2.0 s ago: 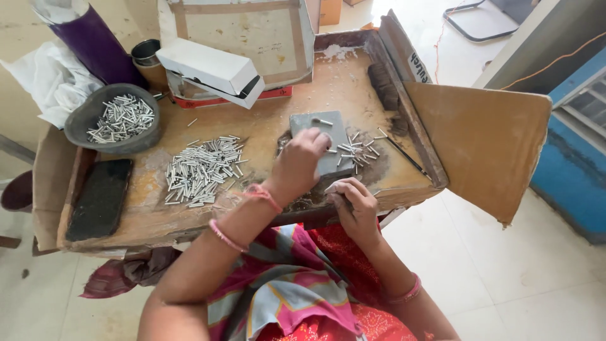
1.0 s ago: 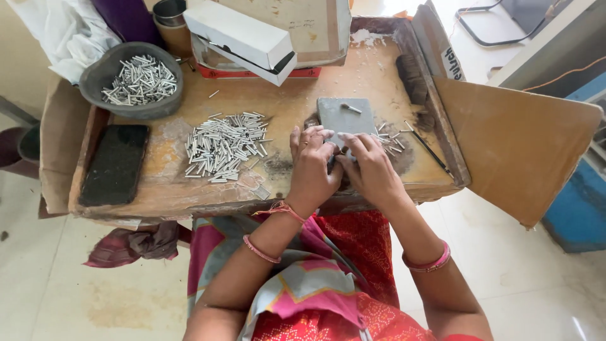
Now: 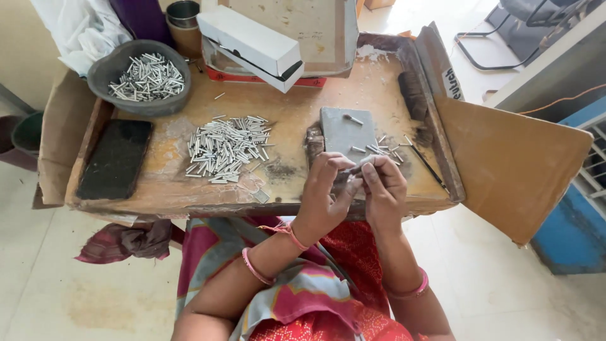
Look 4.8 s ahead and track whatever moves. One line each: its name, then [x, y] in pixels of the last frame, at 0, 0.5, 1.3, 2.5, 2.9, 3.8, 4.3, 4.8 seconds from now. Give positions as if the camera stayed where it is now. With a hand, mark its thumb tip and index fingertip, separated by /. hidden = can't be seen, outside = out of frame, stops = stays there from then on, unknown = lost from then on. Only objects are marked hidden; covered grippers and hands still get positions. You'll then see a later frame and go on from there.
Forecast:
small white tube: [354, 169] [348, 192] [322, 191] [344, 195] [353, 200] [350, 209] [350, 211] [353, 207]
left hand: [354, 182]/[350, 166] [337, 200]/[344, 190] [313, 195]/[311, 191] [334, 198]/[342, 191] [344, 207]/[352, 199] [344, 212]/[339, 207] stops
right hand: [367, 166]/[365, 168] [356, 197]/[358, 189] [329, 202]/[332, 187] [347, 201]/[347, 198] [359, 202]/[356, 202] [364, 213]/[364, 208] [360, 215]/[360, 210] [358, 211]/[360, 208]

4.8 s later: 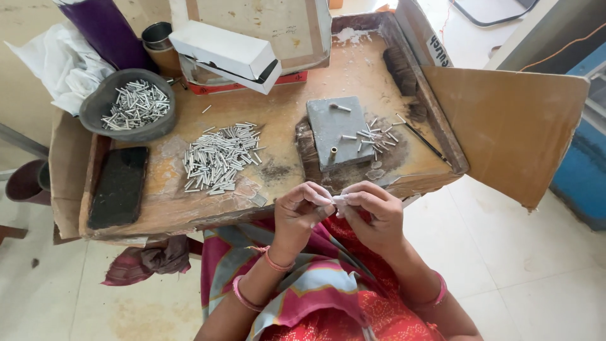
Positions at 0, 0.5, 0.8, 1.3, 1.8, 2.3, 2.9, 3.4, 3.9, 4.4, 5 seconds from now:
small white tube: [338, 199] [337, 204] [336, 203] [339, 206] [338, 202] [357, 152] hidden hidden hidden hidden hidden
left hand: [333, 209]/[326, 205] [330, 203]/[326, 204] [332, 206]/[326, 205] [334, 206]/[329, 208] [339, 209]/[330, 207] [326, 195]/[316, 178] [313, 181]/[311, 174] [296, 186]/[292, 148] [295, 182]/[288, 144] [297, 157]/[297, 149] [317, 184]/[319, 164]
right hand: [343, 203]/[343, 200] [346, 206]/[347, 190] [346, 206]/[344, 198] [345, 208]/[345, 201] [342, 209]/[342, 202] [365, 152]/[366, 151] [369, 126]/[370, 122] [337, 150]/[334, 141] [308, 156]/[304, 147] [306, 156]/[306, 150] [331, 172]/[329, 174]

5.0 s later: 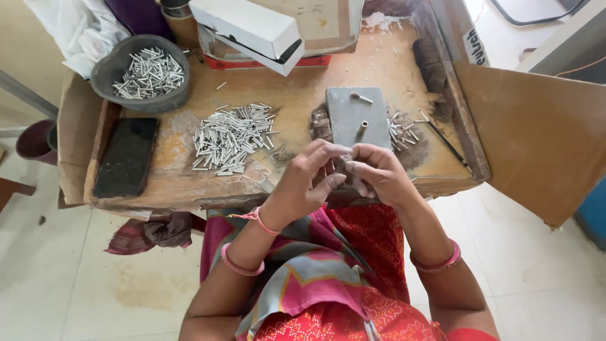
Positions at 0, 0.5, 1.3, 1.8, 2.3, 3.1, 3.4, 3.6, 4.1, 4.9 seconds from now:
small white tube: hidden hidden hidden [354, 178] [353, 195] [364, 196] [362, 198] [361, 198] [361, 193] [361, 199]
left hand: [336, 173]/[341, 153] [337, 181]/[334, 185] [273, 151]/[279, 146] [346, 183]/[351, 176] [347, 202]/[355, 188] [358, 201]/[352, 197] stops
right hand: [350, 161]/[348, 163] [344, 190]/[349, 179] [349, 185]/[355, 182] [366, 179]/[361, 179] [365, 197]/[358, 188] [377, 201]/[376, 196] [376, 201]/[375, 196] [374, 200]/[373, 195] [365, 201]/[368, 196] [365, 202]/[369, 197]

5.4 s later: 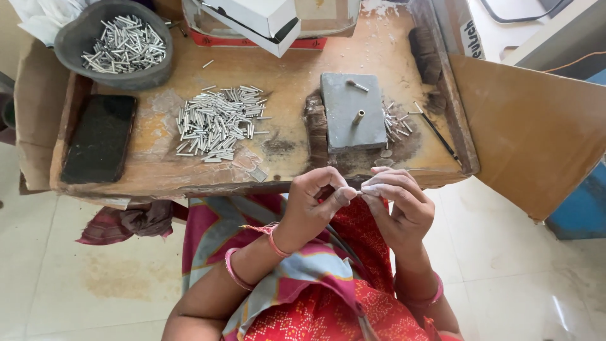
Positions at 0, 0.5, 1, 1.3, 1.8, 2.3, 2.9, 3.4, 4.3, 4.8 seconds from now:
small white tube: [361, 191] [353, 187] [347, 156] hidden hidden hidden hidden hidden hidden hidden
small white tube: hidden hidden hidden hidden hidden hidden hidden hidden [354, 169] [351, 187]
left hand: [354, 192]/[346, 194] [350, 190]/[339, 191] [340, 173]/[328, 155] [333, 168]/[319, 129] [305, 145]/[313, 126] [315, 142]/[315, 135] [334, 166]/[334, 164] [335, 174]/[332, 174] [348, 174]/[352, 165] [343, 190]/[353, 180]
right hand: [364, 193]/[370, 189] [355, 189]/[360, 185] [361, 155]/[365, 154] [372, 133]/[377, 129] [324, 139]/[325, 133] [329, 137]/[331, 128] [345, 180]/[343, 181] [345, 180]/[346, 174] [363, 169]/[360, 166] [362, 190]/[356, 177]

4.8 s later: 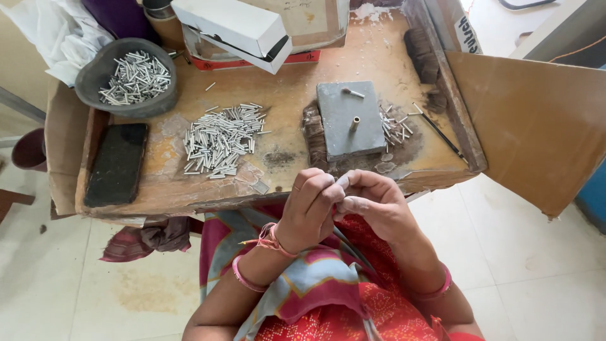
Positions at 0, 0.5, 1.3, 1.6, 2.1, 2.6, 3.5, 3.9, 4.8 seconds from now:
left hand: [332, 197]/[338, 187] [336, 196]/[330, 191] [339, 196]/[330, 193] [339, 197]/[332, 193] [342, 197]/[336, 193] [344, 198]/[337, 194] [346, 200]/[336, 199] [337, 189]/[329, 192] [310, 150]/[306, 127]
right hand: [354, 195]/[347, 183] [359, 194]/[359, 190] [352, 196]/[350, 189] [349, 196]/[347, 192] [356, 196]/[356, 188] [353, 198]/[355, 187] [353, 201]/[356, 196] [344, 193]/[347, 189] [324, 148]/[321, 141]

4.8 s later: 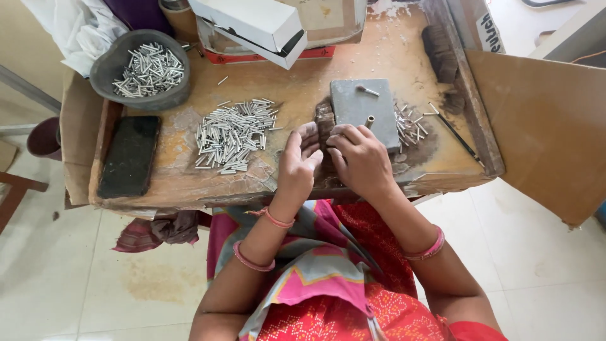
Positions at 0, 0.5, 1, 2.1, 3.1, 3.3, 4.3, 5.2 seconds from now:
small white tube: hidden hidden hidden hidden [348, 174] [332, 175] [358, 194] [361, 194]
left hand: [319, 149]/[316, 125] [319, 149]/[321, 139] [336, 170]/[341, 150] [282, 135]/[282, 127] [341, 176]/[351, 172] [330, 168]/[335, 169] [355, 199]/[345, 194] [356, 197]/[351, 196]
right hand: [335, 148]/[331, 140] [330, 149]/[330, 141] [351, 161]/[350, 161] [349, 180]/[353, 175] [357, 171]/[352, 173] [340, 171]/[328, 165] [371, 199]/[369, 194] [370, 199]/[369, 191]

